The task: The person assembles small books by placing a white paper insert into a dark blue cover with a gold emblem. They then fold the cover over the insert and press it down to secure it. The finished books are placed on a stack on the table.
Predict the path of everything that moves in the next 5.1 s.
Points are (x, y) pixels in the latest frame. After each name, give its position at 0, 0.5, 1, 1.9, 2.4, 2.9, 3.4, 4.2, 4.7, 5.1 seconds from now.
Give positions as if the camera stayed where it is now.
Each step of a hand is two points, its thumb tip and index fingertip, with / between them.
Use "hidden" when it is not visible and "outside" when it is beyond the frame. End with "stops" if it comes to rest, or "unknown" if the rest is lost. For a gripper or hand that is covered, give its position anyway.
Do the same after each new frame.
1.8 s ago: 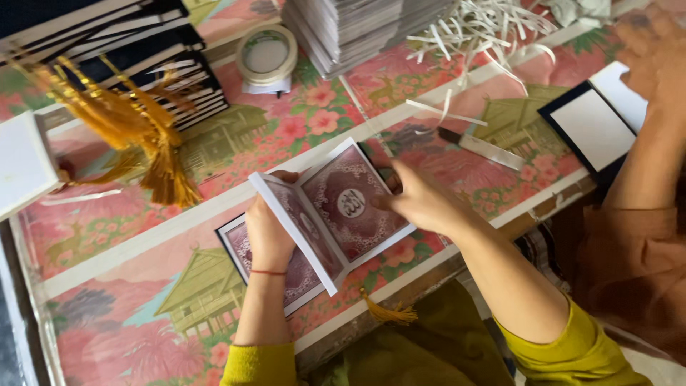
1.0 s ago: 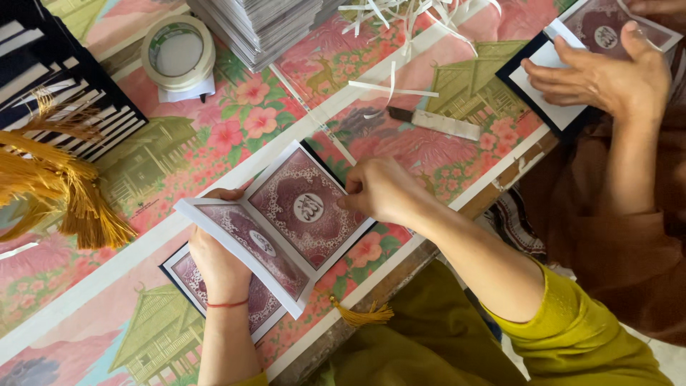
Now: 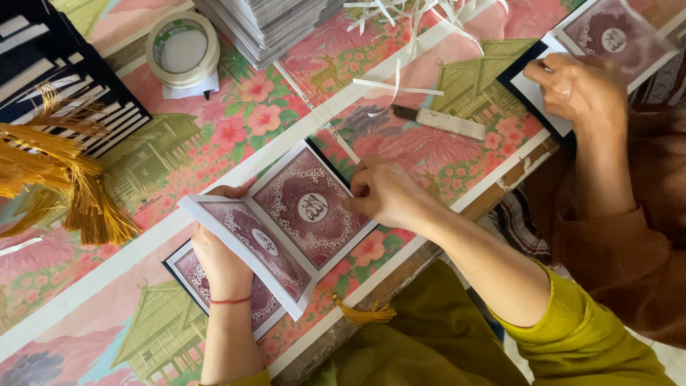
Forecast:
right hand: (346, 210)/(360, 206) (352, 213)/(360, 206) (325, 232)/(284, 207) (313, 187)/(299, 163) (328, 157)/(315, 147) (323, 167)/(313, 150) (309, 162)/(297, 149) (306, 154)/(308, 149) (314, 148)/(309, 121) (335, 220)/(338, 185)

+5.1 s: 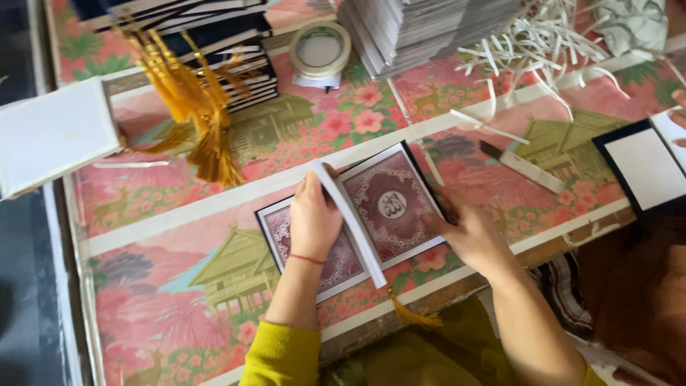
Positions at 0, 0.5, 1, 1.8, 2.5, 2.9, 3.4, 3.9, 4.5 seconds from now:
small dark blue book with gold tassel and purple endpapers: (354, 223) (336, 247) (330, 248) (347, 255) (345, 257) (346, 256) (359, 253) (354, 275) (340, 276)
left hand: (338, 199)/(335, 181) (318, 225)/(319, 199) (277, 297)/(266, 272) (350, 260)/(337, 265) (325, 270)/(327, 255) (322, 251)/(331, 245) (346, 254)/(309, 244) (300, 267)/(306, 236) (288, 319)/(274, 292)
right hand: (416, 221)/(421, 194) (385, 274)/(390, 239) (391, 263)/(390, 234) (402, 270)/(363, 243) (394, 275)/(376, 254) (396, 271)/(381, 249) (420, 271)/(394, 256) (401, 319)/(379, 283) (366, 253)/(356, 225)

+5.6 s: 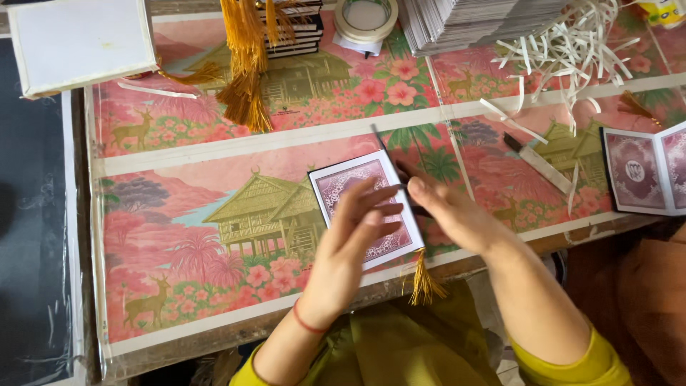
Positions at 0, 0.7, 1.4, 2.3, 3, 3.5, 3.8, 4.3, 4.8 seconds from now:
small dark blue book with gold tassel and purple endpapers: (370, 209) (393, 200) (399, 199) (396, 190) (396, 193) (398, 195) (407, 192) (396, 195) (401, 189)
left hand: (377, 221)/(381, 185) (389, 227)/(385, 192) (407, 216)/(385, 173) (433, 221)/(421, 175) (422, 223)/(405, 183) (416, 220)/(406, 185) (401, 212)/(403, 198) (397, 209)/(398, 200) (425, 224)/(415, 180)
right hand: (411, 189)/(382, 167) (415, 187)/(404, 191) (455, 190)/(432, 200) (415, 170)/(410, 141) (473, 214)/(470, 196) (478, 213)/(468, 192) (471, 207)/(464, 208) (451, 217)/(434, 227) (447, 209)/(462, 160)

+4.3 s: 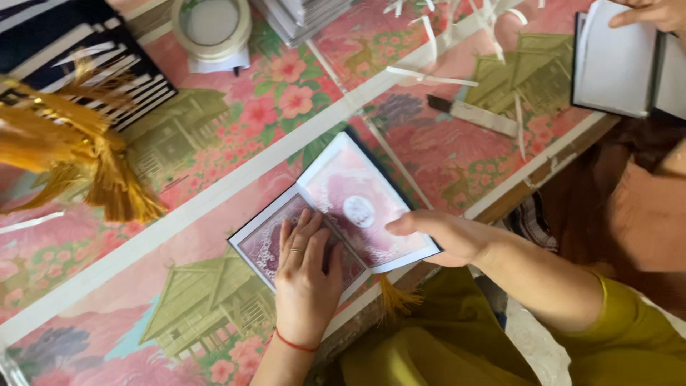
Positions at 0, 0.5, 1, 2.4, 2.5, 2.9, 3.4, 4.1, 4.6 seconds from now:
left hand: (334, 248)/(332, 238) (368, 255)/(339, 212) (368, 255)/(341, 213) (376, 256)/(342, 213) (376, 257)/(342, 214) (376, 258)/(339, 214) (421, 289)/(405, 237) (362, 266)/(359, 232) (373, 281)/(371, 243)
right hand: (397, 227)/(392, 225) (392, 216)/(386, 161) (364, 201)/(346, 172) (347, 147)/(361, 133) (350, 144)/(362, 134) (353, 155)/(352, 126) (396, 222)/(383, 192) (396, 230)/(383, 200) (396, 232)/(382, 203)

